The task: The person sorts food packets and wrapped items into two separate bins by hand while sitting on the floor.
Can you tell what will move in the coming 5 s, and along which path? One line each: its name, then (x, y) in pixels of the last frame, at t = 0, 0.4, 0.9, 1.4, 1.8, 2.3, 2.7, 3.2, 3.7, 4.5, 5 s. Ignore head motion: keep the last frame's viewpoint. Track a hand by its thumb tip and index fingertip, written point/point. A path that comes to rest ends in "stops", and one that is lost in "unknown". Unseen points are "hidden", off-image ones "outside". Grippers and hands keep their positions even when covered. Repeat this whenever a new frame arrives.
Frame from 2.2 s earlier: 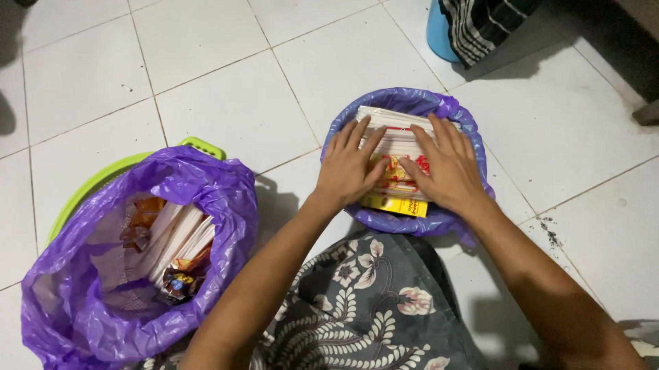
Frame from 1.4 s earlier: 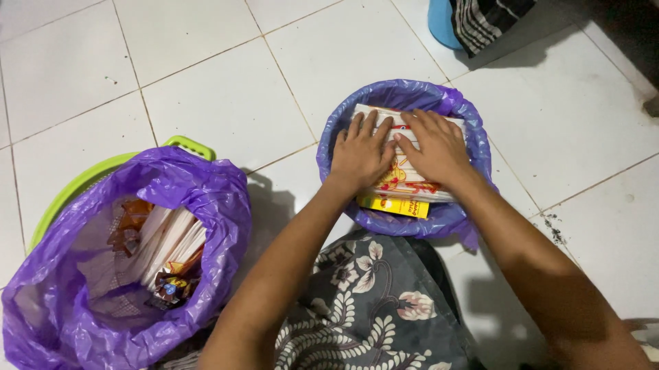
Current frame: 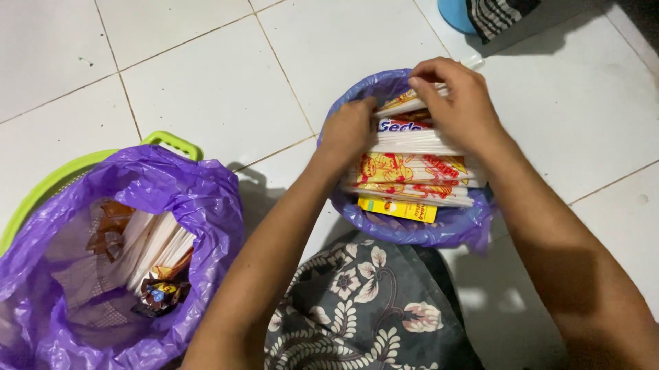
thin pack of white straws: (427, 90) (413, 64) (419, 75) (378, 90) (379, 89) (387, 84) stops
clear pack of white straws: (412, 142) (412, 142) (412, 142) (412, 142) (412, 142) (430, 162) (447, 148) (340, 134) (330, 108) (355, 102) (355, 102)
straw pack with red-yellow label: (412, 162) (412, 162) (412, 162) (412, 162) (412, 162) (412, 162) (412, 162) (412, 162) (412, 162) (425, 168) (457, 148)
left hand: (374, 119)/(376, 108) (369, 120)/(368, 114) (389, 94)/(372, 41) (377, 97)/(372, 62) (369, 111)/(370, 66) (418, 160)/(417, 128) (405, 140)/(408, 122) (336, 136)/(332, 128) (330, 129)/(325, 126) (406, 165)/(402, 141) (412, 151)/(423, 130)
right hand: (414, 84)/(415, 74) (357, 97)/(362, 85) (420, 62)/(442, 27) (380, 84)/(378, 61) (399, 90)/(409, 53) (431, 133)/(447, 139) (442, 115)/(467, 105) (351, 132)/(341, 102) (331, 116)/(326, 87) (432, 129)/(445, 137) (461, 118)/(475, 125)

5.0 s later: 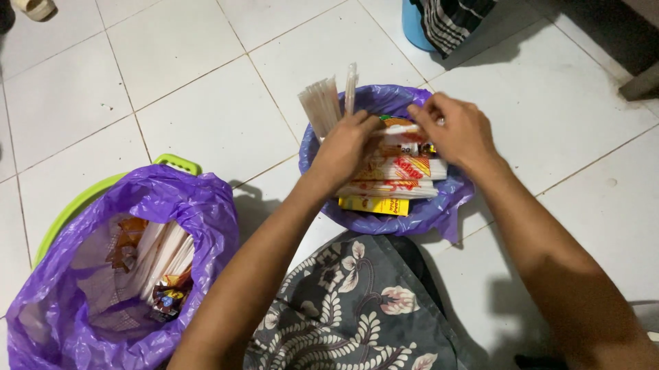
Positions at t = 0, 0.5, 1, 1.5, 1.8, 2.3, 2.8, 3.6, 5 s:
clear pack of white straws: (322, 110) (322, 110) (322, 110) (322, 110) (322, 110) (322, 110) (322, 110) (322, 110) (336, 133)
straw pack with red-yellow label: (402, 132) (385, 75) (379, 70) (371, 75) (385, 77) (408, 83) (408, 83) (435, 113) (398, 105)
straw pack with red-yellow label: (396, 169) (396, 169) (396, 169) (396, 169) (396, 169) (393, 165) (435, 109) (438, 140) (416, 130)
left hand: (374, 144)/(381, 125) (375, 102)/(378, 89) (370, 92)/(369, 83) (366, 100)/(363, 97) (363, 121)/(358, 103) (374, 173)/(377, 149) (399, 116)/(403, 101) (419, 131)/(426, 117) (407, 123)/(407, 100)
right hand: (411, 110)/(427, 117) (400, 86)/(398, 69) (391, 81)/(388, 71) (377, 84)/(381, 79) (391, 103)/(411, 73) (398, 155)/(414, 160) (439, 118)/(446, 103) (431, 154)/(442, 142) (413, 148)/(423, 122)

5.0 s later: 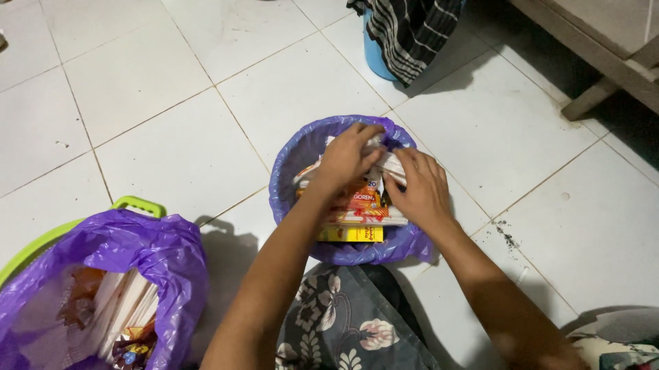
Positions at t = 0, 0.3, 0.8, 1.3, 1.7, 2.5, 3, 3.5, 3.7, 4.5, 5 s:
clear pack of white straws: (312, 171) (309, 170) (324, 159) (324, 159) (324, 159) (324, 159) (324, 159) (324, 159) (324, 159) (324, 159) hidden
straw pack with red-yellow label: (373, 141) (378, 147) (359, 149) (359, 149) (359, 149) hidden hidden hidden hidden hidden hidden
straw pack with red-yellow label: (391, 166) (393, 169) (410, 172) stops
straw pack with red-yellow label: (362, 215) (362, 215) (362, 212) (353, 165) (319, 150) (357, 130) (350, 139) stops
pack of white straws: (362, 222) (362, 222) (362, 222) (362, 222) (362, 222) (362, 222) (362, 222) (354, 208) (362, 223) (343, 159) (348, 141)
left hand: (383, 152)/(381, 129) (386, 159)/(386, 135) (354, 207)/(350, 162) (318, 181)/(320, 166) (305, 175)/(303, 164) (355, 157)/(345, 125) (345, 177)/(332, 145) (346, 229)/(348, 212) (344, 230)/(342, 212) (316, 168)/(316, 149) (342, 148)/(335, 121)
right hand: (389, 177)/(398, 151) (388, 173)/(393, 159) (364, 233)/(368, 203) (370, 178)/(370, 153) (310, 151)/(314, 135) (360, 140)/(356, 118) (358, 156)/(358, 127) (360, 221)/(362, 195) (369, 241)/(368, 197) (341, 153)/(347, 145) (347, 140)/(345, 115)

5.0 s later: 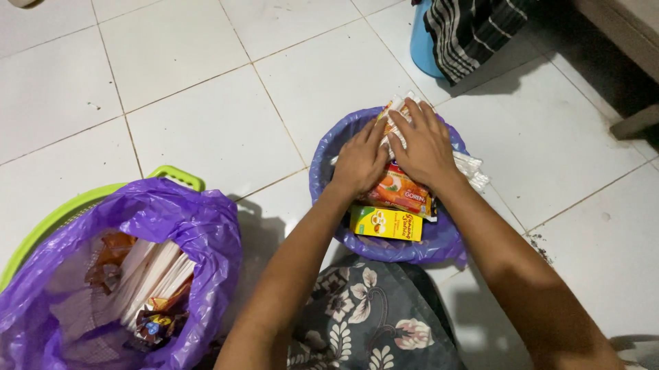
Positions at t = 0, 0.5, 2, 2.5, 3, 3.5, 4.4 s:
pack of white straws: (391, 139) (394, 144) (398, 153) stops
straw pack with red-yellow print: (169, 280) (169, 280) (169, 280) (171, 271) (139, 280) (203, 269) (230, 250)
left hand: (385, 145)/(380, 117) (384, 151)/(378, 125) (120, 278)/(89, 251) (118, 283)/(86, 254) (126, 305)/(92, 276) (187, 289)/(168, 277) (215, 257)/(219, 259)
right hand: (392, 137)/(392, 112) (397, 141)/(402, 117) (152, 269)/(114, 248) (175, 243)/(167, 235) (168, 272)/(166, 253) (208, 294)/(209, 260) (233, 249)/(236, 242)

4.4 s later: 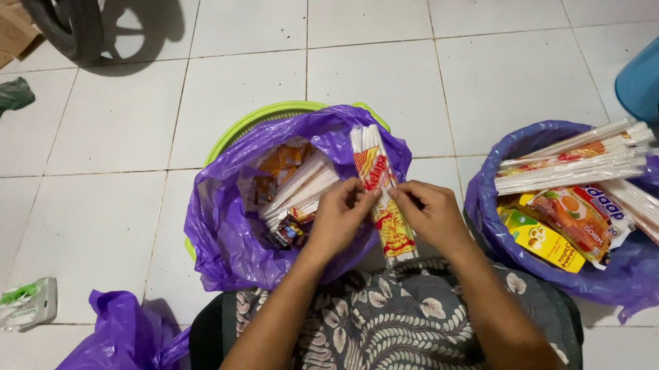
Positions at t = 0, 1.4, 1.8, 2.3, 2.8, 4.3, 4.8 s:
straw pack with red-yellow print: (383, 195) (387, 184) (379, 191) (372, 174) (370, 176) (370, 152) (389, 166)
left hand: (377, 195)/(375, 198) (371, 199)/(378, 171) (363, 203)/(371, 178) (357, 183)/(344, 150) (378, 190)/(382, 186) (376, 186)/(363, 156) (368, 194)/(371, 173)
right hand: (394, 194)/(394, 190) (392, 199)/(395, 173) (392, 200)/(390, 181) (399, 189)/(403, 179) (387, 203)/(389, 187) (377, 217)/(375, 186) (385, 205)/(386, 180)

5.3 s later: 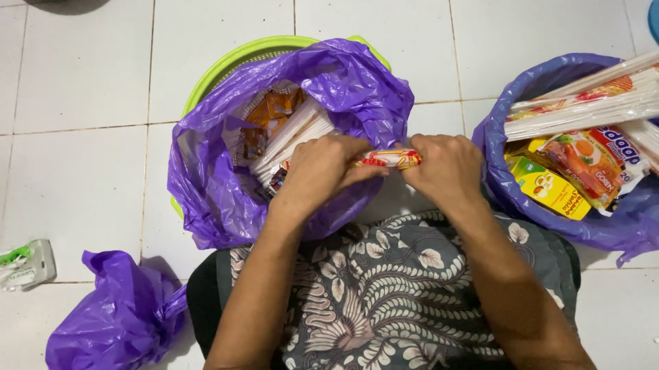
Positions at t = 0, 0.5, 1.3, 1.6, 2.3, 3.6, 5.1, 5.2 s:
straw pack with red-yellow print: (386, 158) (369, 146) (365, 109) (360, 117) (389, 167) (572, 167) (564, 198) (564, 198)
left hand: (385, 175)/(365, 156) (363, 156)/(342, 132) (377, 132)/(370, 109) (367, 123)/(376, 122) (395, 178)/(378, 169) (511, 152)/(525, 141) (296, 134)/(287, 113) (282, 137)/(271, 112)
right hand: (404, 155)/(413, 154) (383, 160)/(397, 141) (394, 148)/(397, 134) (382, 164)/(383, 156) (390, 142)/(402, 161) (597, 168)/(604, 171) (373, 138)/(372, 110) (338, 138)/(334, 108)

